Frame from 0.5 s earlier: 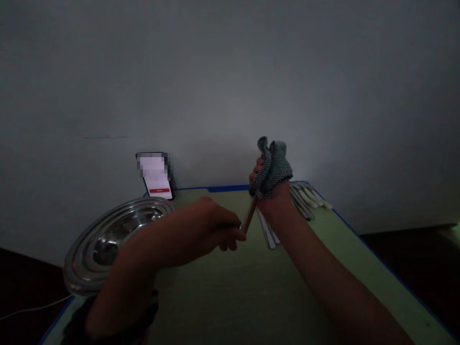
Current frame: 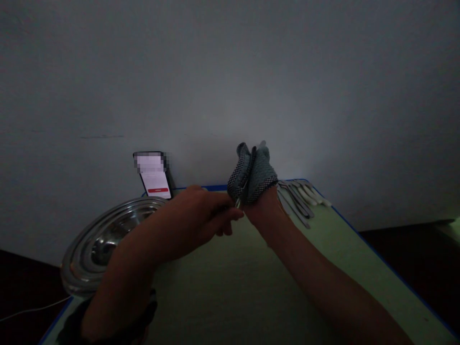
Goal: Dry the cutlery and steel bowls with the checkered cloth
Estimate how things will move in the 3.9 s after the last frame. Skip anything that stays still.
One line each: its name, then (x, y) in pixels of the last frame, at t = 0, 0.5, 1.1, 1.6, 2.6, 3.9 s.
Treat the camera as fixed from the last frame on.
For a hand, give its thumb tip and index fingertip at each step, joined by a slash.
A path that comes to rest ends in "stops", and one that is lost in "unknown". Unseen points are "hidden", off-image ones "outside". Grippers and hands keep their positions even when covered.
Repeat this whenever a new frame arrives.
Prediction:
grey-green checkered cloth: (252, 173) (247, 168) (241, 163) (263, 163) (246, 163) (249, 167)
steel table knife: (240, 198) (239, 190) (235, 179) (244, 207) (229, 191) (225, 191)
left hand: (242, 215)/(233, 230) (244, 206)/(236, 218) (240, 197)/(222, 217) (238, 243)/(214, 264) (242, 194)/(228, 212) (236, 192)/(222, 223)

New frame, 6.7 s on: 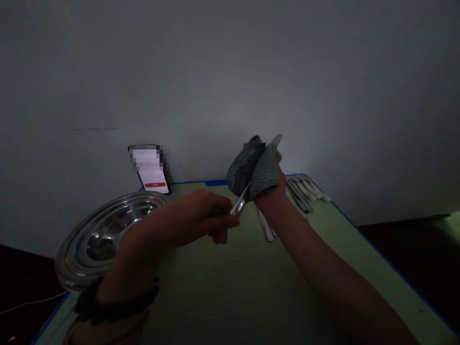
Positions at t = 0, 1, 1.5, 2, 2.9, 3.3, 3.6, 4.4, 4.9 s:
grey-green checkered cloth: (254, 169) (243, 176) (246, 169) (281, 163) (257, 158) (253, 150) (248, 155) (230, 166) (228, 185)
steel table knife: (246, 193) (223, 180) (201, 159) (213, 176) (223, 180) (224, 181) (226, 182) (226, 166) (192, 142)
left hand: (241, 220)/(228, 236) (194, 208)/(187, 221) (168, 171)/(165, 186) (162, 198)/(166, 211) (190, 204)/(198, 206) (194, 202)/(199, 215) (202, 203)/(203, 215) (216, 175)/(214, 188) (208, 170)/(202, 181)
right hand: (275, 147)/(254, 144) (263, 146)/(247, 156) (255, 136)/(243, 151) (269, 148)/(262, 147) (274, 130)/(258, 146) (271, 133)/(260, 137) (267, 142)/(253, 147) (250, 147)/(236, 149) (237, 160)/(229, 168)

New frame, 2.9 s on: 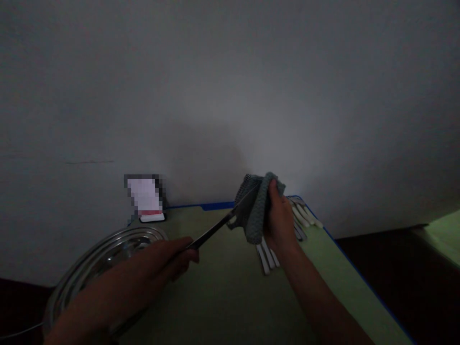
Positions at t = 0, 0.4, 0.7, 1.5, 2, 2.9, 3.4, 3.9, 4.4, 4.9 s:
grey-green checkered cloth: (256, 203) (252, 194) (247, 197) (230, 209) (229, 230) (218, 231) (220, 232) (220, 233) (217, 230) (225, 227)
steel table knife: (224, 221) (224, 222) (226, 223) (226, 207) (194, 185) (194, 181) (199, 182) (195, 183) (190, 183) (183, 179)
left hand: (192, 256)/(198, 250) (195, 251)/(199, 259) (204, 252)/(204, 261) (217, 221)/(214, 229) (209, 216)/(202, 222) (211, 217)/(196, 226) (207, 218)/(190, 228) (210, 217)/(190, 229) (211, 217)/(191, 225) (206, 218)/(187, 223)
right hand: (271, 180)/(256, 189) (269, 179)/(259, 181) (265, 187)/(251, 189) (249, 190)/(236, 190) (237, 204)/(230, 213) (216, 229)/(217, 220) (224, 216)/(222, 215) (219, 224)/(210, 216) (228, 217)/(210, 215) (233, 209)/(230, 204)

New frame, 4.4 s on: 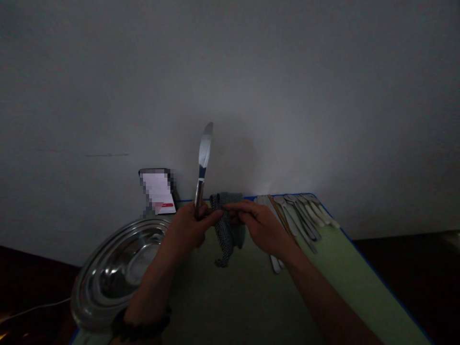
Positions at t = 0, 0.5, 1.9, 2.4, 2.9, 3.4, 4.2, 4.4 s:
grey-green checkered cloth: (228, 225) (236, 223) (236, 201) (259, 186) (262, 193) (290, 187) (285, 189) (300, 186)
steel table knife: (201, 176) (194, 172) (238, 208) (239, 192) (253, 206) (271, 221) (267, 222) (269, 231)
left hand: (222, 212)/(202, 219) (216, 213)/(198, 217) (232, 219)/(229, 240) (226, 217)/(222, 234) (249, 224)/(245, 241) (260, 239)/(251, 261) (259, 239)/(255, 260) (254, 264)/(258, 273)
right hand: (239, 212)/(221, 210) (245, 205)/(241, 200) (251, 190)/(241, 196) (264, 185)/(253, 183) (276, 186)/(264, 184) (314, 177)/(295, 176) (307, 177)/(290, 177) (320, 176)/(304, 174)

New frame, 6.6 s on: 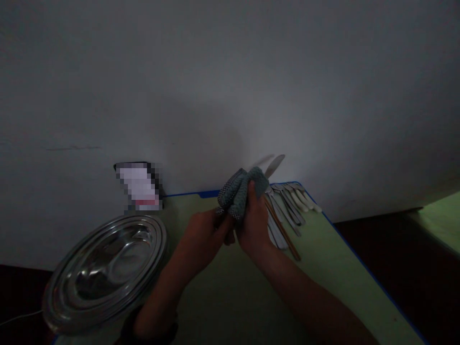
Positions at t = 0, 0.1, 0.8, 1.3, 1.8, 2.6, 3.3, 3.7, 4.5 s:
grey-green checkered cloth: (241, 191) (242, 190) (244, 190) (278, 176) (244, 191) (275, 176) (280, 168) (237, 189) (219, 204)
steel table knife: (247, 194) (246, 194) (245, 196) (253, 221) (239, 206) (247, 216) (237, 210) (186, 175) (172, 168)
left hand: (234, 215)/(230, 240) (237, 215)/(232, 240) (245, 225)/(235, 241) (237, 257)/(221, 277) (235, 227)/(233, 239) (234, 238)/(226, 251) (218, 233)/(212, 250) (193, 200)/(189, 216) (197, 200)/(192, 202)
right hand: (254, 181)/(242, 183) (258, 179)/(242, 184) (260, 178)/(244, 179) (293, 166)/(277, 162) (260, 180)/(246, 185) (292, 169)/(276, 165) (302, 161)/(287, 151) (253, 177)/(246, 178) (236, 186)/(236, 173)

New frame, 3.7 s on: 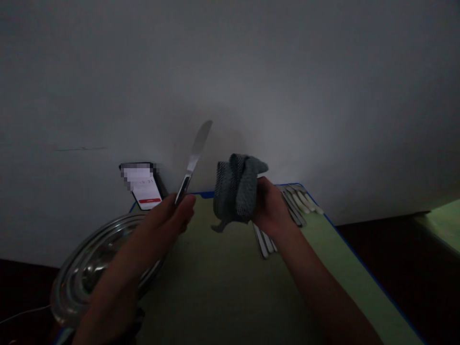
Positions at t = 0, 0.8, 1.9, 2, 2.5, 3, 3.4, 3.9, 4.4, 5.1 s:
grey-green checkered cloth: (238, 189) (220, 203) (218, 219) (215, 215) (218, 205) (243, 195) (236, 190) (238, 185) (258, 183) (275, 171)
steel table knife: (188, 175) (175, 168) (177, 167) (172, 164) (176, 171) (197, 178) (228, 185) (233, 185) (244, 209) (221, 192)
left hand: (195, 199)/(191, 215) (198, 199)/(194, 201) (201, 204)/(192, 203) (199, 203)/(189, 202) (199, 202)/(190, 202) (202, 202)/(202, 217) (220, 211)/(216, 229) (224, 215)/(220, 235) (236, 232)/(230, 252) (213, 213)/(203, 235)
right hand: (253, 178)/(247, 179) (237, 186)/(237, 174) (233, 221)/(225, 198) (231, 226)/(223, 208) (234, 223)/(231, 194) (247, 188)/(246, 180) (257, 169)/(245, 175) (249, 173)/(241, 172) (280, 163)/(264, 167) (286, 164)/(278, 157)

